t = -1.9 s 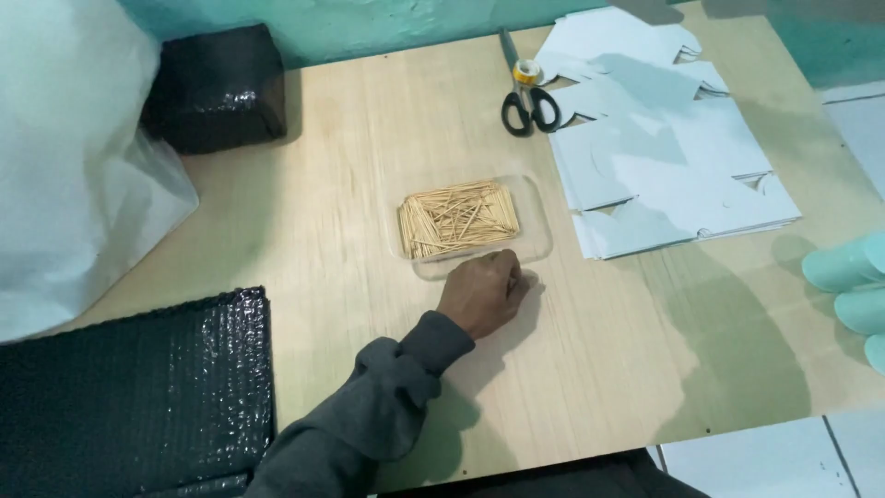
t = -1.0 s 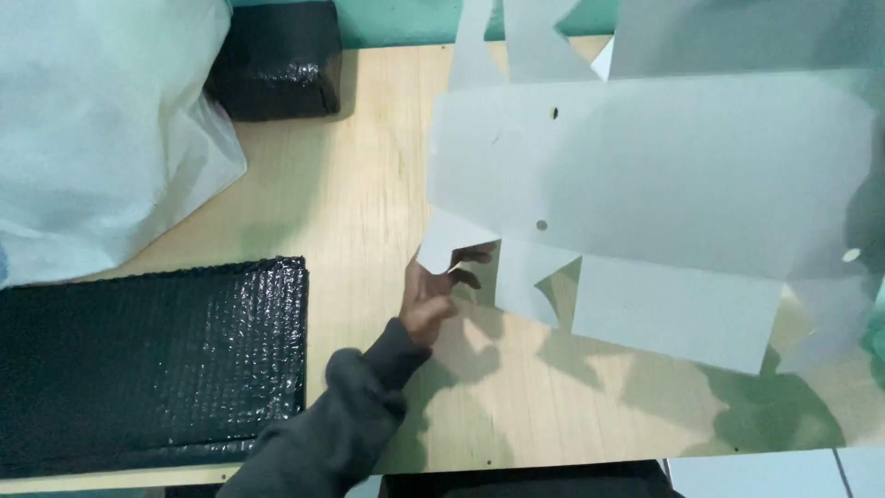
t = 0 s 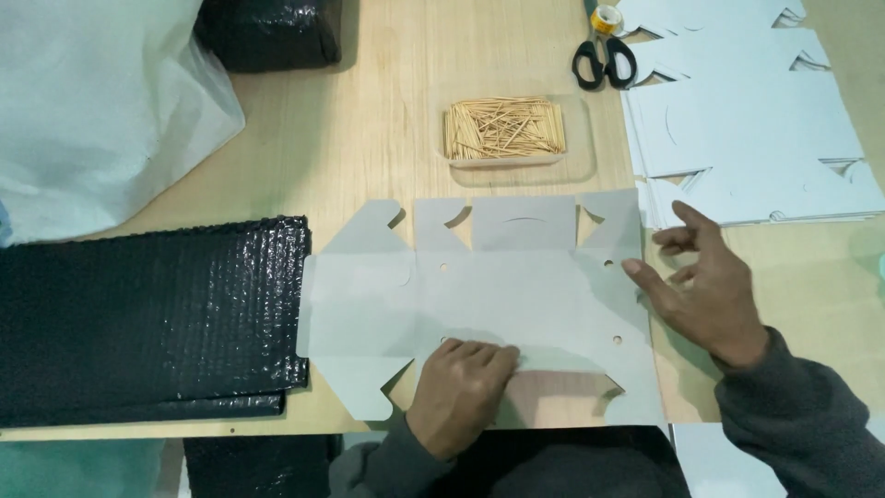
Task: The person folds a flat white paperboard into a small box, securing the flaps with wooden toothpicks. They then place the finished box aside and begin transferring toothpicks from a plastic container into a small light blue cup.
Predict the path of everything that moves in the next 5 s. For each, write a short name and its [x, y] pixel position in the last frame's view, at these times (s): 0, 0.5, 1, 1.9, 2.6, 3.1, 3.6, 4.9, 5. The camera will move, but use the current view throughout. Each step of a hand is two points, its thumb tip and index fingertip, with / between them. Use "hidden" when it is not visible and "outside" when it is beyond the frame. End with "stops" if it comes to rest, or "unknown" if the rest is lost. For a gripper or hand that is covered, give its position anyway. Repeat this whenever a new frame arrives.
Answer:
white paperboard box blank: [484, 304] [470, 301] [472, 297] [453, 307] [480, 306] [482, 305] [464, 303] [454, 346] [451, 344]
left hand: [510, 365]/[514, 355] [507, 341]/[497, 352] [521, 331]/[500, 329] [489, 391]/[518, 357] [521, 357]/[508, 362] [530, 361]/[516, 369] [524, 359]/[527, 358] outside/[481, 461] outside/[473, 476]
right hand: [630, 272]/[678, 206] [549, 263]/[541, 255] [569, 270]/[554, 254] [533, 321]/[548, 283] [670, 397]/[619, 356] [599, 365]/[607, 345] [586, 354]/[542, 341] [530, 166]/[546, 166] [532, 148]/[549, 150]

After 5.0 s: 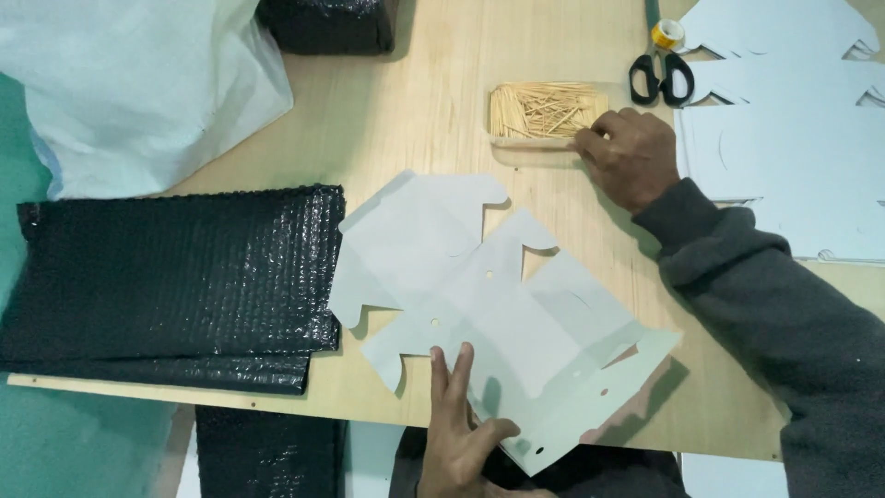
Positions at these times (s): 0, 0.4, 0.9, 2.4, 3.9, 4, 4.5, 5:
white paperboard box blank: [495, 307] [540, 300] [525, 267] [522, 262] [545, 194] [540, 191] [554, 194] [563, 201]
clear plastic container of toothpicks: [549, 113] [548, 82] stops
left hand: [555, 495]/[511, 435] [554, 459]/[532, 422] [606, 432]/[584, 405] [445, 409]/[444, 411] [443, 233]/[443, 239] [445, 233]/[445, 238] [488, 258]/[469, 269] [483, 257]/[469, 259]
right hand: [569, 139]/[585, 142] [570, 113]/[585, 93] [626, 342]/[596, 319] [533, 326]/[540, 323] [508, 225]/[507, 227] [507, 227]/[507, 229] [506, 247]/[508, 245] [506, 251]/[511, 254]

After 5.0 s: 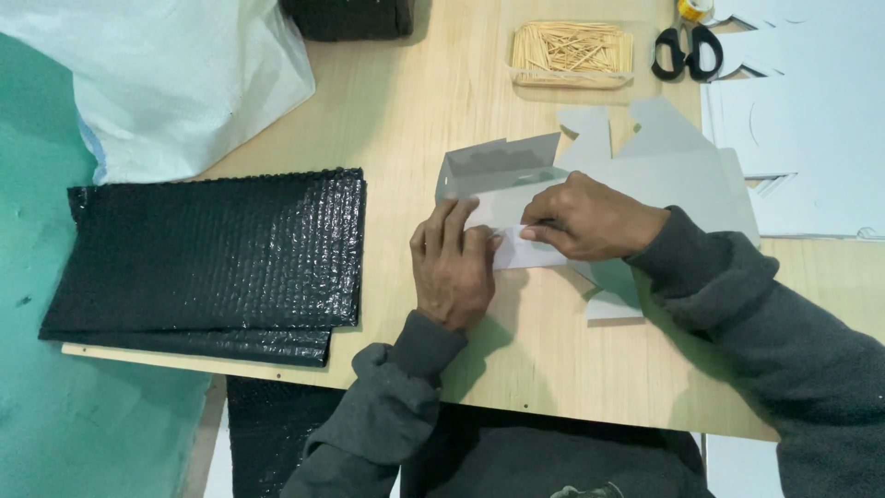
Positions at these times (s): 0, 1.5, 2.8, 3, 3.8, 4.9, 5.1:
white paperboard box blank: [581, 177] [576, 190] [575, 201] [573, 215] [561, 246] [569, 119] [572, 114]
left hand: [499, 233]/[485, 236] [507, 242]/[516, 237] [484, 183]/[459, 136] [456, 237]/[454, 216] [480, 222]/[468, 214] [530, 128]/[494, 128] [529, 151]/[500, 112]
right hand: [522, 229]/[528, 232] [516, 248]/[524, 255] [525, 265]/[518, 252] [551, 328]/[568, 291] [645, 213]/[653, 187] [621, 122]/[643, 132] [635, 134]/[653, 122]

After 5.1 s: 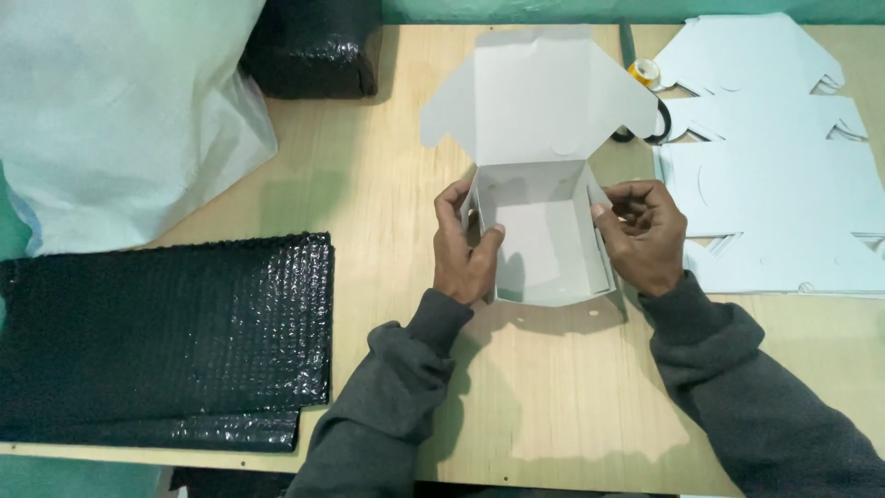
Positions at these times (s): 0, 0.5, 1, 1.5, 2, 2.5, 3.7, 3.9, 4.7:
white paperboard box blank: [539, 187] [547, 191] [549, 196] [565, 195] [569, 192] [569, 191] [563, 191] [568, 190] [514, 240]
left hand: [500, 227]/[469, 185] [476, 235]/[495, 200] [555, 320]/[554, 301] [508, 283]/[512, 283] [513, 283]/[516, 282] [517, 278]/[515, 284] [533, 285]/[521, 277] [526, 274]/[520, 277] [436, 289]/[430, 284]
right hand: [599, 204]/[615, 193] [626, 232]/[606, 208] [616, 267]/[595, 260] [589, 249]/[591, 251] [559, 250]/[563, 259] [568, 255]/[567, 258] [540, 276]/[537, 275] [537, 276]/[534, 253] [592, 253]/[588, 248]

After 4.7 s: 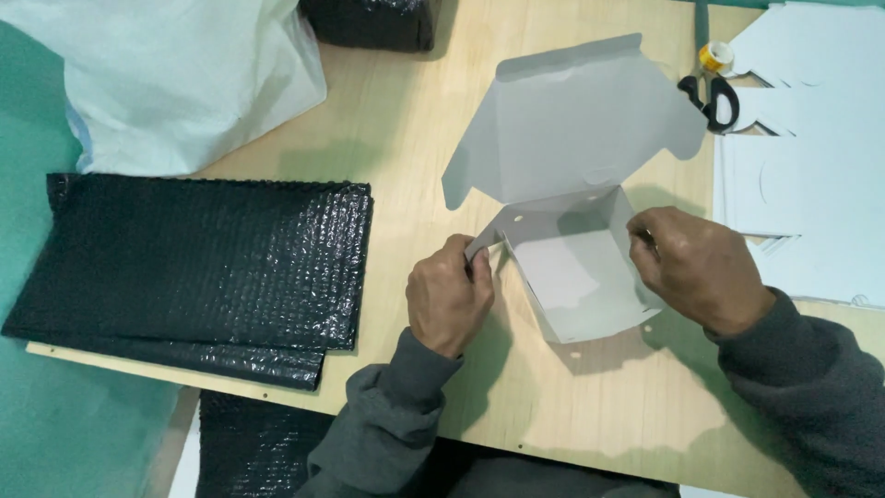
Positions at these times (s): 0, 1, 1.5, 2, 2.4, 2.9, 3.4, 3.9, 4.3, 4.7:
white paperboard box blank: [564, 214] [545, 200] [531, 193] [538, 196] [534, 197] [539, 196] [537, 198] [535, 197] [529, 200] [526, 203]
left hand: [478, 254]/[472, 249] [485, 233]/[499, 259] [493, 232]/[513, 245] [527, 253]/[533, 276] [518, 254]/[526, 274] [530, 253]/[519, 264] [505, 276]/[512, 273] [512, 273]/[519, 279] [510, 282]/[526, 281] [508, 294]/[530, 290]
right hand: [643, 237]/[639, 232] [549, 301]/[543, 292] [551, 289]/[548, 279] [542, 295]/[546, 285] [544, 289]/[546, 287] [549, 285]/[548, 282] [546, 289]/[545, 282] [549, 288]/[554, 297] stops

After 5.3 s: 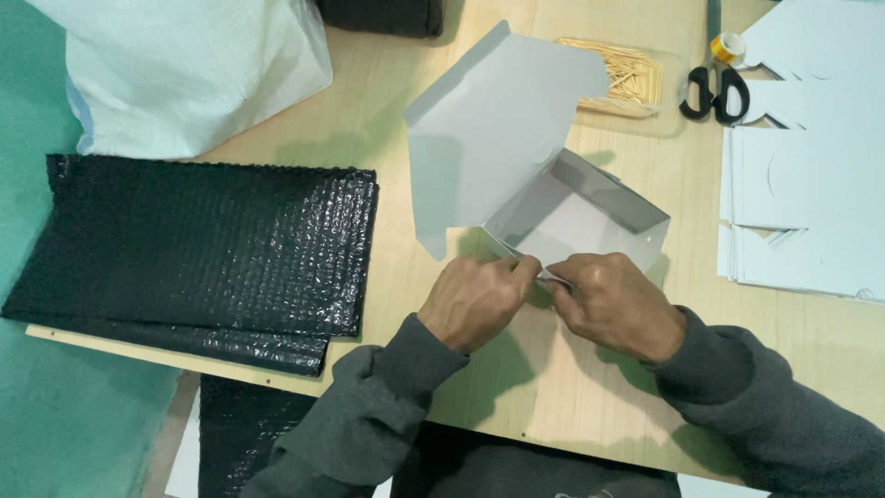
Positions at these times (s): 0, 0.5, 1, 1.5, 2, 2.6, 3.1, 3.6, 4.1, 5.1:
white paperboard box blank: [535, 190] [548, 187] [547, 189] [535, 192] [533, 197] [532, 198] [531, 200] [533, 203] [536, 199] [569, 178]
left hand: [522, 271]/[523, 272] [524, 271]/[527, 265] [543, 260]/[550, 260] [535, 266]/[538, 265] [507, 282]/[524, 275] [512, 285]/[524, 280] [531, 292]/[531, 293] [528, 290]/[530, 288] [555, 279]/[547, 281] [511, 223]/[495, 211]
right hand: [550, 284]/[548, 281] [555, 286]/[548, 282] [557, 287]/[550, 271] [553, 286]/[563, 301] [561, 288]/[542, 296] [558, 285]/[553, 297] [552, 287]/[550, 297] [554, 281]/[552, 298] [564, 283]/[553, 278] [602, 220]/[617, 203]

